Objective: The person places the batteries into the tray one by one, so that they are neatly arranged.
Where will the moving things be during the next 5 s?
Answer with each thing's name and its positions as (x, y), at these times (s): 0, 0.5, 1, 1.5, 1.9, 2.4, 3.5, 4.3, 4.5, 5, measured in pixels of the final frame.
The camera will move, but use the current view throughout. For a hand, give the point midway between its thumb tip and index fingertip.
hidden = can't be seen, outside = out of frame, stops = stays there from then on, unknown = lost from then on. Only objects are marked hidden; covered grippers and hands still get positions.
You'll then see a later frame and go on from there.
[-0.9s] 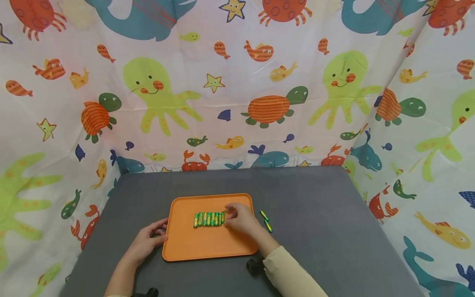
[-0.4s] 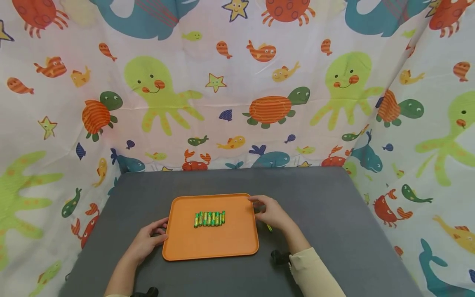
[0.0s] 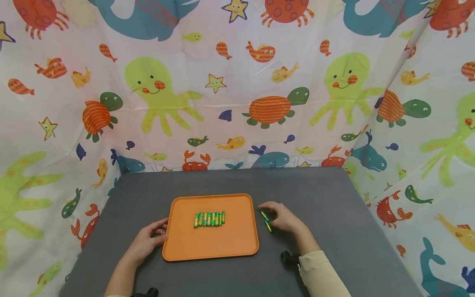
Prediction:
green and yellow battery: (264, 215) (264, 216) (267, 215) (257, 208) (239, 211) (226, 217) stops
green and yellow battery: (268, 226) (268, 226) (268, 226) (268, 226) (268, 226) (268, 226) (268, 226) (265, 224) (263, 218) (239, 214)
right hand: (267, 214) (264, 216) (265, 214) (257, 207) (239, 210) (227, 215) (264, 223) (265, 223) (262, 217) (239, 212)

